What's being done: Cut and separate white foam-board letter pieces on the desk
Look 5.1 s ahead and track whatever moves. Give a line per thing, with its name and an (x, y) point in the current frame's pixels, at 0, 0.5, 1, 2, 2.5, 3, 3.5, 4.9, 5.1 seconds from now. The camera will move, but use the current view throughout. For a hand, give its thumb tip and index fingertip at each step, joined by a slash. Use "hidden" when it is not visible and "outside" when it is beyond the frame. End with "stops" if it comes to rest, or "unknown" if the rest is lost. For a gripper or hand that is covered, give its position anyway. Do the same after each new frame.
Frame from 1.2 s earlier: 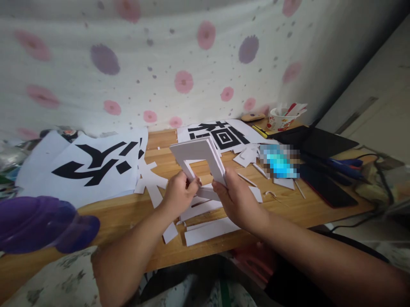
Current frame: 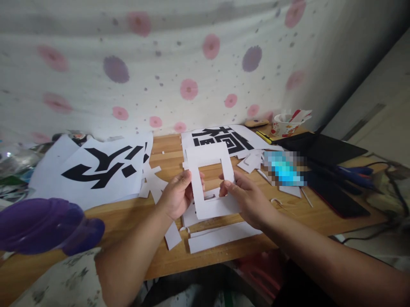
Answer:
stack of white foam-board rectangular frames: (211, 180) (214, 182) (213, 164) (222, 155) (266, 191) (396, 245) outside (257, 184) (258, 203)
left hand: (194, 170)/(201, 177) (195, 171)/(203, 178) (206, 159)/(205, 170) (218, 181)/(217, 179) (230, 195)/(235, 185) (306, 281)/(337, 212) outside/(358, 238) (229, 203)/(221, 207) (246, 220)/(235, 216)
right hand: (224, 181)/(222, 188) (227, 181)/(223, 184) (223, 172)/(224, 174) (234, 169)/(236, 176) (246, 177)/(247, 184) (341, 190)/(324, 201) unknown

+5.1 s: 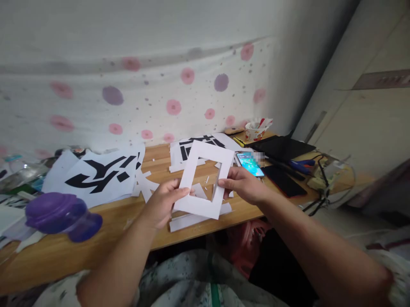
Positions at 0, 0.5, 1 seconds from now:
stack of white foam-board rectangular frames: (206, 179) (200, 176) (170, 162)
left hand: (194, 187)/(193, 189) (191, 157)/(188, 165) (160, 152)/(157, 159)
right hand: (216, 182)/(217, 185) (210, 171)/(215, 176) (211, 214)/(208, 207)

